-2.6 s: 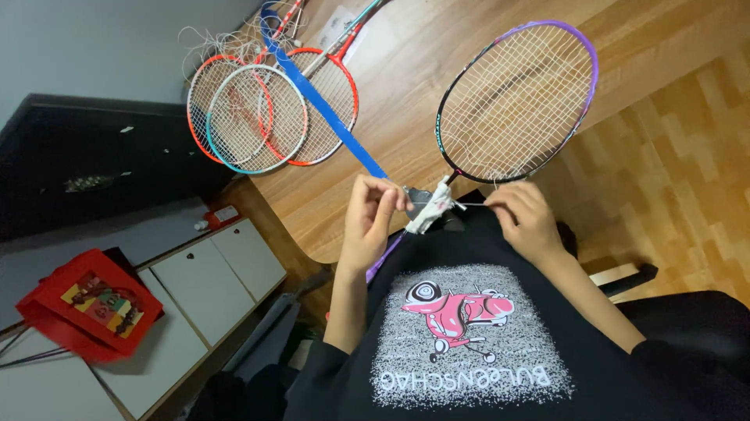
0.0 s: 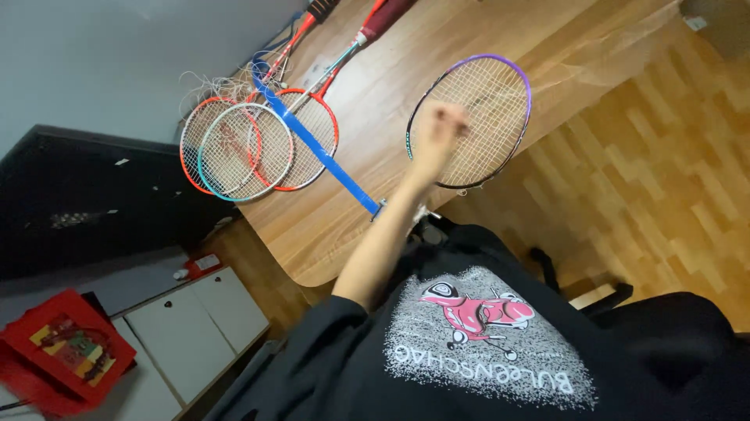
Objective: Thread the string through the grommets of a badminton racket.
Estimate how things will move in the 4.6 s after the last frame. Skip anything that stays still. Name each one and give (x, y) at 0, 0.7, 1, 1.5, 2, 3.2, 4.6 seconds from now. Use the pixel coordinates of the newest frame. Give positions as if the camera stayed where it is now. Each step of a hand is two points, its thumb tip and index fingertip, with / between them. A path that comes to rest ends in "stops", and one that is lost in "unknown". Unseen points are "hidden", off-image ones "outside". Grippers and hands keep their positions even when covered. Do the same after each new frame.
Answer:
white racket string: (459, 131) (388, 170) (387, 171) (385, 167) (383, 167) (327, 104) (324, 227)
left hand: (455, 113)/(459, 118) (362, 170)/(348, 162) (358, 173)/(345, 161) (363, 168)/(346, 161) (359, 170)/(343, 162) (308, 108)/(310, 116) (104, 313)/(103, 297)
right hand: (693, 90)/(685, 86) (463, 203)/(461, 203) (471, 194)/(469, 193) (467, 193)/(468, 188) (473, 191)/(480, 199) (431, 138)/(423, 132) (648, 109)/(661, 99)

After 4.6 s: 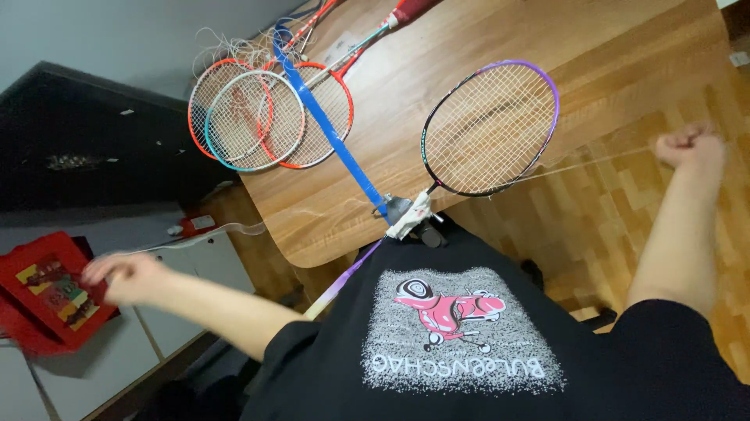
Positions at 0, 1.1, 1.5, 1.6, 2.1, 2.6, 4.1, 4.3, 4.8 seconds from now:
white racket string: (340, 208) (442, 149) (435, 149) (440, 154) (444, 156) (442, 158) (477, 147) (453, 156) (447, 156)
left hand: (105, 266)/(105, 249) (440, 148)/(437, 146) (424, 154)/(426, 145) (430, 162)/(432, 154) (434, 164)/(436, 155) (434, 160)/(435, 157) stops
right hand: (694, 130)/(711, 122) (467, 135)/(458, 119) (448, 152)/(447, 151) (449, 153)/(447, 151) (448, 149)/(449, 147) (447, 148)/(446, 147) (499, 135)/(496, 134) (462, 152)/(458, 149) (449, 150)/(448, 149)

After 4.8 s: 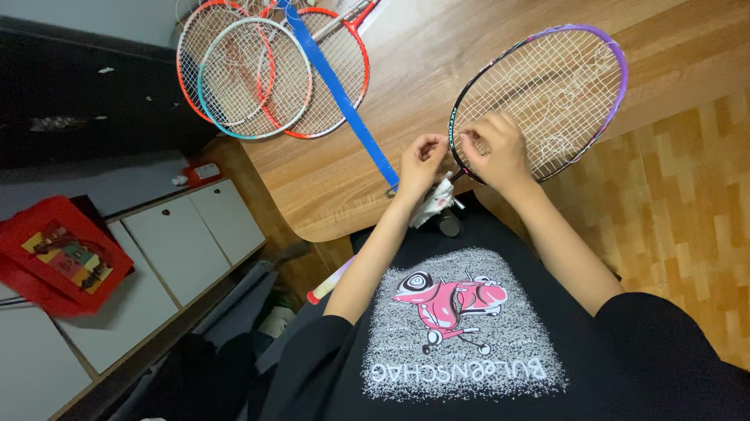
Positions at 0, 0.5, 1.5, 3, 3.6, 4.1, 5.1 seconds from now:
left hand: (446, 143)/(445, 140) (448, 142)/(447, 138) (456, 134)/(457, 133) (453, 146)/(453, 139) (455, 143)/(455, 135) (456, 137)/(454, 130) (460, 132)/(456, 124)
right hand: (463, 134)/(462, 133) (465, 131)/(466, 131) (476, 126)/(472, 125) (456, 138)/(457, 138) (451, 140)/(456, 135) (455, 136)/(452, 132) (456, 122)/(456, 127)

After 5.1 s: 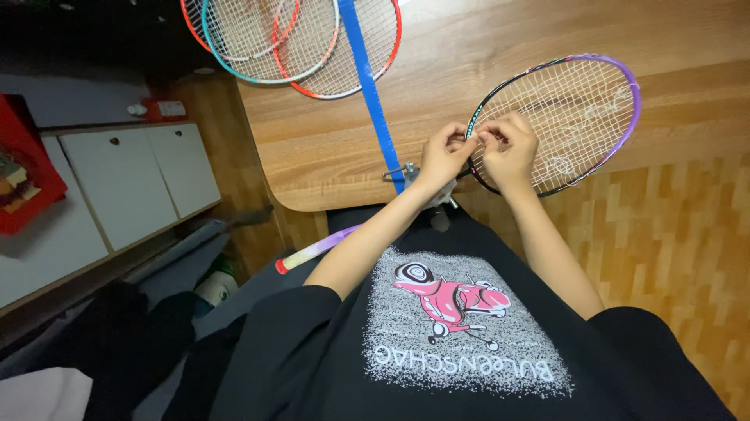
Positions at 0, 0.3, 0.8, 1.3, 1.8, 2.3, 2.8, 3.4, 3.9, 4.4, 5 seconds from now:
white racket string: (477, 136) (477, 136) (475, 134) (473, 135) (476, 136) (474, 130) (415, 128) (316, 193) (314, 190) (362, 179) (316, 131)
left hand: (477, 140)/(474, 132) (476, 140)/(472, 131) (475, 140)/(471, 132) (461, 145)/(464, 135) (460, 144)/(466, 132) (463, 133)/(463, 129) (330, 108)/(315, 104) (72, 297)/(79, 299) (211, 201)/(225, 197) (356, 170)/(367, 171) (196, 161)/(201, 146)
right hand: (479, 129)/(480, 133) (476, 129)/(479, 133) (475, 127)/(479, 133) (480, 131)/(480, 133) (483, 129)/(484, 132) (479, 131)/(482, 133) (483, 152)/(481, 154) (479, 131)/(467, 122) (386, 178)/(381, 174) (367, 218)/(363, 207) (515, 152)/(483, 146)

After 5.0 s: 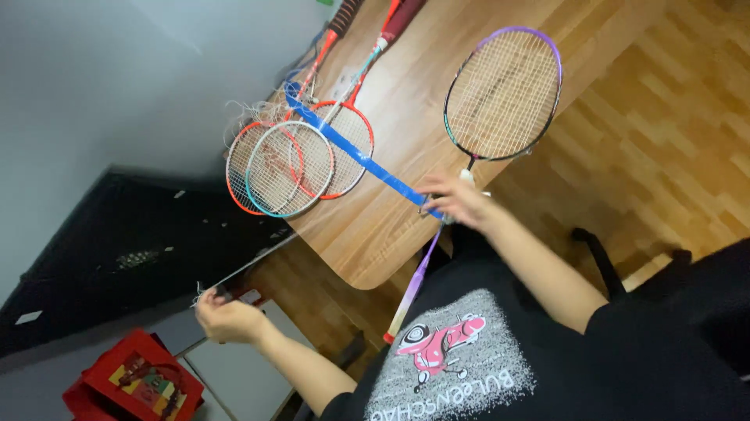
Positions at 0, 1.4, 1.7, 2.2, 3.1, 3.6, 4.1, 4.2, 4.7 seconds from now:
white racket string: (293, 236) (347, 215) (338, 214) (360, 234) (408, 191) (423, 186) (417, 185) (414, 181) (472, 121)
left hand: (215, 299)/(214, 286) (296, 232)/(304, 230) (300, 221)/(309, 218) (326, 217)/(331, 218) (395, 196)/(396, 192) (423, 185)/(423, 187) (423, 212)/(421, 215) (418, 210)/(420, 212) (401, 193)/(410, 194)
right hand: (443, 166)/(426, 176) (475, 176)/(484, 170) (476, 172)/(483, 174) (467, 177)/(477, 177) (450, 205)/(451, 199) (437, 203)/(441, 197) (415, 152)/(422, 154) (418, 135)/(419, 139) outside/(602, 17)

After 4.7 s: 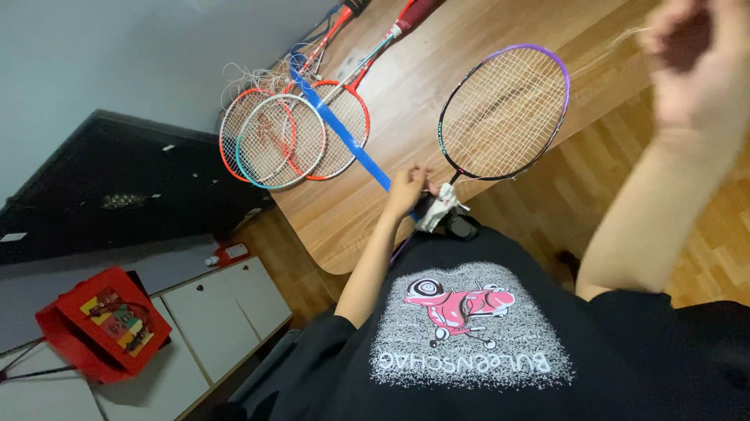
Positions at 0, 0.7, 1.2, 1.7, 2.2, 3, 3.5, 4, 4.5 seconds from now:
white racket string: (521, 105) (472, 147) (450, 144) (418, 156) (376, 153) (292, 225) (598, 160) (635, 227) (464, 164)
left hand: (425, 170)/(432, 173) (440, 162)/(450, 154) (432, 171)/(438, 150) (411, 163)/(395, 155) (349, 164)/(350, 165) (220, 221)/(214, 219) (446, 176)/(449, 170) (483, 173)/(481, 166) (462, 170)/(458, 168)
right hand: outside/(696, 14) (491, 148)/(478, 155) (430, 180)/(432, 184) (405, 192)/(396, 183) (430, 157)/(419, 150) (509, 132)/(510, 129) (741, 118)/(716, 122) unknown

